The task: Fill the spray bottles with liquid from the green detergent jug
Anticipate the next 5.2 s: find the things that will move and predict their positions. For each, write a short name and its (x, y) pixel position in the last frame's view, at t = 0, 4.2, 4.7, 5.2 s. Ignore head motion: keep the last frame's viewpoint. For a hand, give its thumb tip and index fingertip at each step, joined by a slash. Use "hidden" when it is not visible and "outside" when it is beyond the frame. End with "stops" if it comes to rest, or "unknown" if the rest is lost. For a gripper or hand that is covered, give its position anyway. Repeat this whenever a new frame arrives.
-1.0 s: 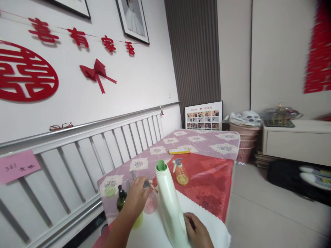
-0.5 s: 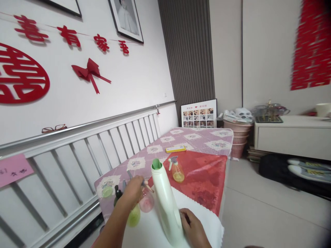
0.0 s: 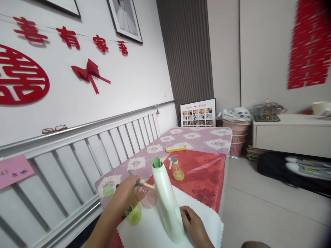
pink translucent bottle: (148, 197) hidden hidden outside
gray and pink spray head: (142, 183) hidden (147, 223) (144, 222)

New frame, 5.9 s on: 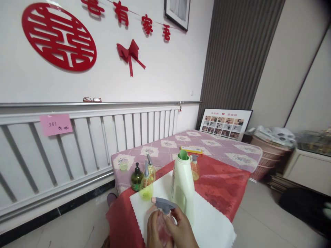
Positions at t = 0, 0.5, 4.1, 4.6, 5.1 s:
pale green detergent jug: (184, 189) (184, 189) (184, 190) (190, 195) (210, 205)
gray and pink spray head: (164, 205) (170, 192) (136, 217) stops
right hand: (163, 213)/(163, 207) (169, 197)/(168, 193) (185, 196)/(188, 193) (193, 195)/(193, 192) (218, 200)/(220, 202)

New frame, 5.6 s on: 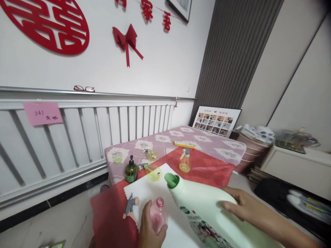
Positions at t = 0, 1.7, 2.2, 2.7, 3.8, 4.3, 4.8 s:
pale green detergent jug: (215, 214) hidden (213, 209) (214, 208) stops

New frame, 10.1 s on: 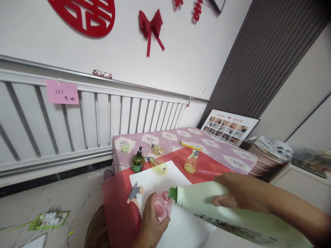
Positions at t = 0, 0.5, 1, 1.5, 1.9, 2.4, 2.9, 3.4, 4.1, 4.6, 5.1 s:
pale green detergent jug: (228, 211) (228, 212) (229, 212) (228, 212) (228, 212) (229, 212) (229, 212) (229, 212) (230, 214) (213, 200) (190, 187)
right hand: (216, 200)/(217, 195) (216, 200)/(218, 195) (216, 200)/(218, 194) (215, 200)/(218, 195) (216, 200)/(220, 196) (216, 200)/(219, 196) (216, 200)/(219, 194) (217, 200)/(218, 195) (217, 200)/(219, 197) (215, 178)/(213, 182) (200, 190)/(200, 189)

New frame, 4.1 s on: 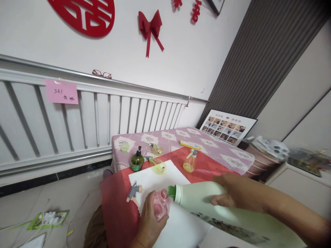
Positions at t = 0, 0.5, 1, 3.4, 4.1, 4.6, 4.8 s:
pale green detergent jug: (226, 211) (210, 198) (188, 186) (195, 179) stops
gray and pink spray head: (133, 192) (133, 192) (133, 192) (194, 220) (172, 177) (167, 188) (165, 187)
left hand: (161, 215)/(153, 193) (160, 214)/(152, 192) (159, 216)/(149, 191) (161, 217)/(160, 200) (160, 222)/(151, 193) stops
right hand: (214, 198)/(215, 194) (212, 177)/(211, 180) (198, 188)/(198, 187) (206, 228)/(198, 215) (171, 181)/(171, 179) (168, 195)/(162, 184) (167, 195)/(160, 179)

